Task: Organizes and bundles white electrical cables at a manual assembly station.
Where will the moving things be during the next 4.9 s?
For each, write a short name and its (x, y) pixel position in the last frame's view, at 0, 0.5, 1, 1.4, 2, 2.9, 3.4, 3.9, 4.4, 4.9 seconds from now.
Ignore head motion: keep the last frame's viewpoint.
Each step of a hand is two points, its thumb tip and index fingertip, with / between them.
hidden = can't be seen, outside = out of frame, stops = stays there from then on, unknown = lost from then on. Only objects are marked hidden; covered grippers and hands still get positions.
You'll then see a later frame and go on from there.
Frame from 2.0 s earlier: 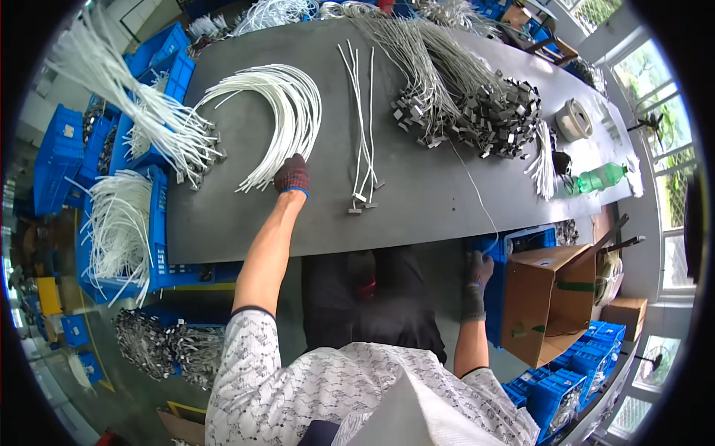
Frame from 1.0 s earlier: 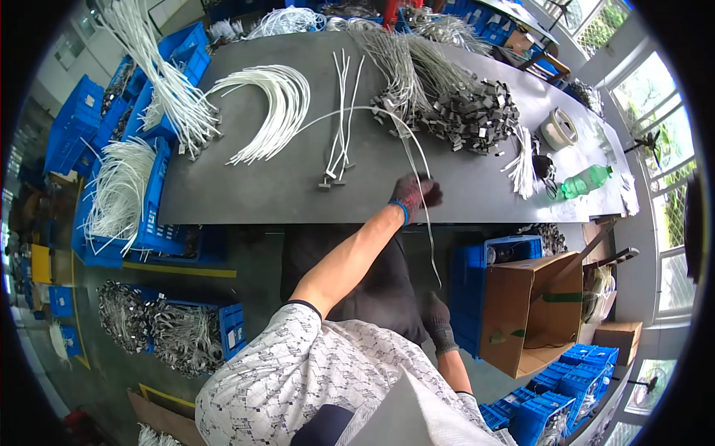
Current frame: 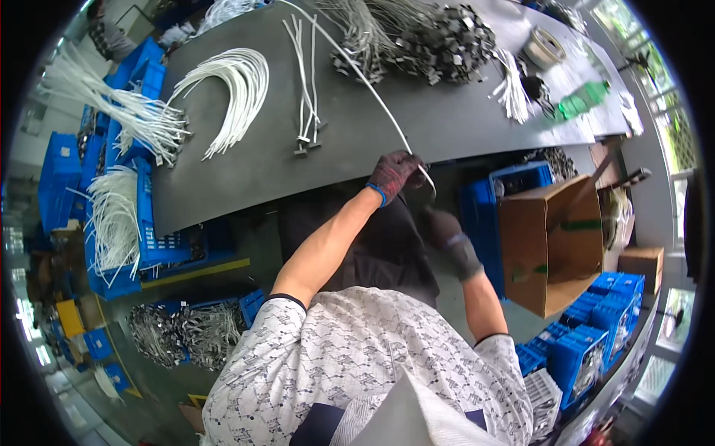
white sleeve tube: (357, 72) (345, 95) (349, 89) (315, 63) (322, 65) stops
thin wire with metal tab: (431, 192) (420, 193) (407, 184) (375, 151) (327, 134) (327, 134) hidden hidden hidden hidden
white sleeve tube: hidden hidden hidden hidden hidden (266, 104) (304, 75) (272, 41) (281, 54) (255, 70)
thin wire with metal tab: hidden hidden hidden hidden hidden (400, 105) (421, 171) (403, 166) (408, 182) (401, 176)
left hand: (419, 161)/(420, 165) (401, 148)/(409, 153) (408, 175)/(409, 175) (371, 136)/(376, 140) (292, 122)/(286, 122) (270, 160)/(272, 163) (357, 134)/(358, 134) (339, 72)/(347, 76) (346, 103)/(347, 102) (336, 87)/(339, 87)
right hand: (422, 223)/(422, 222) (425, 182)/(416, 185) (405, 178)/(407, 158) (370, 153)/(374, 130) (373, 88)/(375, 80) (409, 164)/(409, 159) (446, 277)/(445, 278) (450, 269)/(450, 270) (446, 282)/(446, 282) (441, 279)/(442, 278)

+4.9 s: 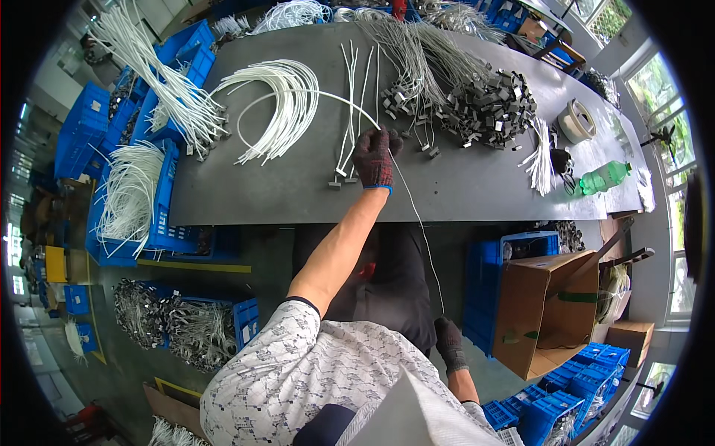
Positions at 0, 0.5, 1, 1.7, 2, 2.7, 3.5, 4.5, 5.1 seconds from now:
white sleeve tube: (304, 91) (299, 84) (385, 100) (380, 127) (375, 115) (380, 107) stops
thin wire with metal tab: (421, 226) (418, 222) (430, 254) (420, 228) (389, 205) (383, 165) stops
white sleeve tube: hidden hidden hidden hidden hidden hidden (320, 106) (309, 124) (349, 87)
thin wire with metal tab: hidden hidden hidden hidden hidden (433, 126) (434, 128) (442, 208) (434, 220)
left hand: (381, 130)/(384, 131) (372, 132)/(374, 133) (422, 201)/(424, 203) (426, 222)/(430, 222) (399, 191)/(402, 197) (278, 83)/(277, 80) (314, 149)/(311, 153) (346, 179)/(344, 180) (416, 151)/(417, 155)
right hand: (436, 327)/(437, 326) (433, 326)/(435, 323) (439, 321)/(439, 318) (446, 213)/(422, 209) (426, 199)/(416, 197) (433, 153)/(439, 148) (435, 153)/(444, 146) (441, 318)/(440, 319) (442, 315)/(441, 315)

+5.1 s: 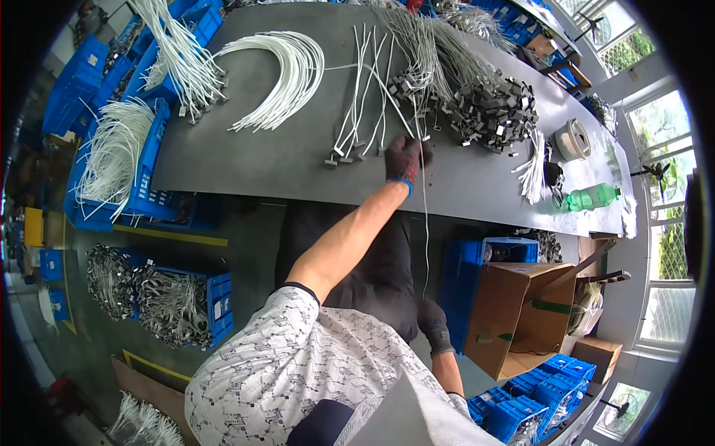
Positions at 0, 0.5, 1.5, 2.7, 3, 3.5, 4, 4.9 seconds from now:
white sleeve tube: (363, 67) (416, 95) (391, 121) hidden hidden hidden hidden hidden
thin wire with metal tab: (426, 212) (425, 257) (408, 239) hidden hidden hidden hidden hidden
white sleeve tube: hidden hidden hidden hidden hidden (312, 116) (375, 85) (402, 128)
thin wire with metal tab: hidden hidden hidden (437, 131) (445, 193) (431, 214) (431, 205) (424, 255)
left hand: (420, 141)/(421, 145) (425, 208)/(428, 203) (405, 181)/(408, 184) (249, 136)/(247, 136) (259, 131)/(258, 130) (330, 165)/(333, 161) (429, 148)/(431, 151) (432, 214)/(430, 216)
right hand: (420, 307)/(419, 307) (419, 327)/(417, 326) (413, 231)/(407, 229) (419, 178)/(418, 177) (424, 290)/(423, 291) (409, 321)/(410, 319) (422, 300)/(421, 301) (422, 269)/(423, 266)

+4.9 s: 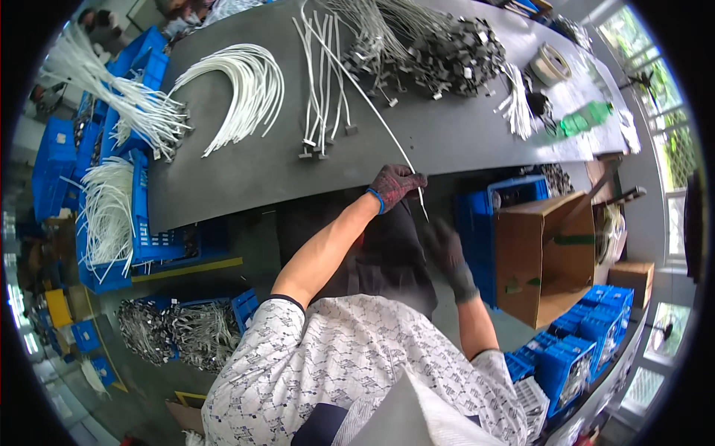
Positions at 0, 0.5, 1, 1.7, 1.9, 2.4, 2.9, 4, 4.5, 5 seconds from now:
white sleeve tube: (366, 100) (343, 94) (329, 74) hidden hidden hidden hidden hidden hidden hidden
thin wire with metal tab: (427, 221) (399, 194) (339, 144) hidden hidden hidden hidden hidden hidden hidden
white sleeve tube: hidden hidden hidden (280, 83) (295, 70) (299, 36) (378, 81) (323, 74) (369, 87) (331, 87)
thin wire with metal tab: hidden hidden hidden (421, 153) (434, 198) (410, 178) (430, 230) (413, 204) (412, 192) (328, 157)
left hand: (423, 177)/(422, 180) (401, 183)/(404, 186) (335, 132)/(329, 138) (286, 141)/(286, 141) (322, 138)/(324, 135) (368, 88)/(371, 90) (419, 181)/(418, 183) (358, 112)/(361, 117) (410, 165)/(412, 166) (322, 126)/(321, 130)
right hand: (428, 235)/(430, 233) (398, 185)/(398, 177) (392, 116)/(402, 100) (444, 253)/(445, 248) (448, 298)/(446, 296) (443, 273)/(441, 272) (442, 283)/(439, 280) (440, 262)/(437, 268) (431, 164)/(401, 174) (396, 127)/(405, 127)

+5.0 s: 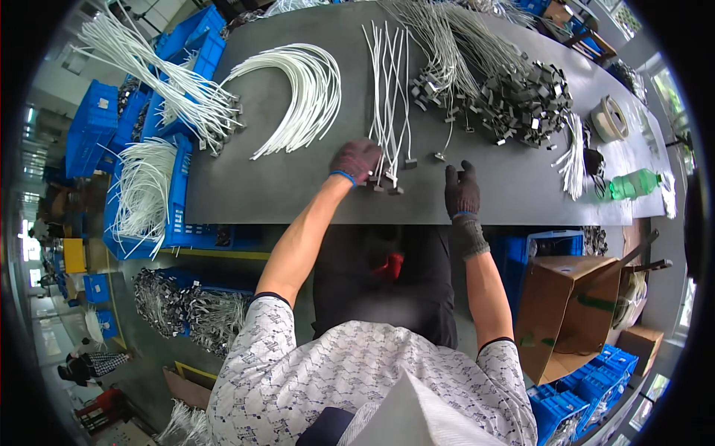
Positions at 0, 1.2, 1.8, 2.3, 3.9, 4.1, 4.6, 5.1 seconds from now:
white sleeve tube: hidden (399, 83) (351, 72) (374, 57) (406, 119) (415, 97) (432, 125) (425, 114)
thin wire with metal tab: hidden (477, 204) (456, 222) (458, 231) (453, 264) (459, 260) (466, 278) (456, 237)
left hand: (376, 152)/(374, 154) (448, 181)/(448, 180) (427, 128)/(428, 129) (429, 139)/(429, 139) (423, 177)/(429, 187) (439, 195)/(444, 192) (455, 200)/(458, 200) (457, 244)/(463, 241)
right hand: (451, 167)/(459, 166) (462, 313)/(460, 310) (461, 315)/(460, 316) (462, 327)/(461, 326) (467, 322)/(465, 327) (467, 321)/(464, 327) (463, 307)/(460, 311) (477, 229)/(450, 224)

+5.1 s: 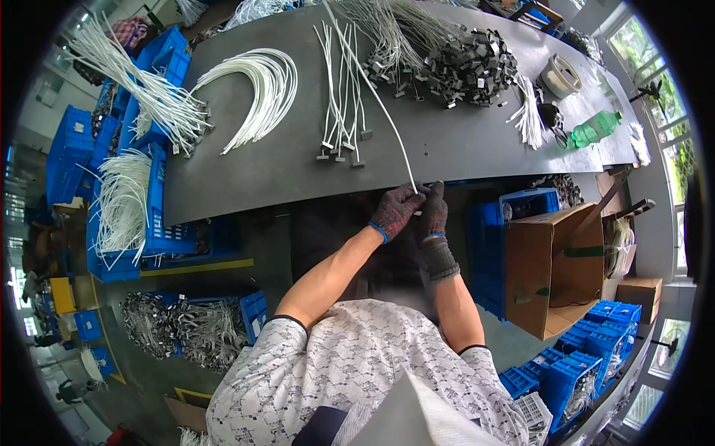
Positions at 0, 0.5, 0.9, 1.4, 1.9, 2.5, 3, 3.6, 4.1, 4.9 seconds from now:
white sleeve tube: (373, 89) (355, 91) (354, 108) (354, 108) (354, 108) hidden hidden hidden hidden hidden
thin wire with metal tab: (421, 195) (360, 166) stops
white sleeve tube: hidden hidden hidden hidden (301, 111) (357, 82) (354, 86) (391, 100) (395, 129) (310, 134)
thin wire with metal tab: hidden hidden hidden (422, 112) (445, 214) (425, 193) (425, 208) (439, 233) (420, 214) (304, 168)
left hand: (422, 197)/(427, 194) (361, 151)/(364, 157) (311, 132)/(306, 137) (263, 138)/(261, 138) (297, 157)/(302, 156) (389, 116)/(389, 115) (382, 116)/(383, 117) (426, 176)/(426, 180) (421, 197)/(424, 199) (299, 141)/(296, 138)
right hand: (439, 183)/(413, 185) (412, 131)/(415, 126) (412, 110)/(420, 102) (429, 164)/(425, 162) (450, 314)/(450, 312) (463, 292)/(460, 292) (462, 305)/(461, 304) (456, 298)/(453, 296) (425, 200)/(422, 192) (392, 95)/(405, 83)

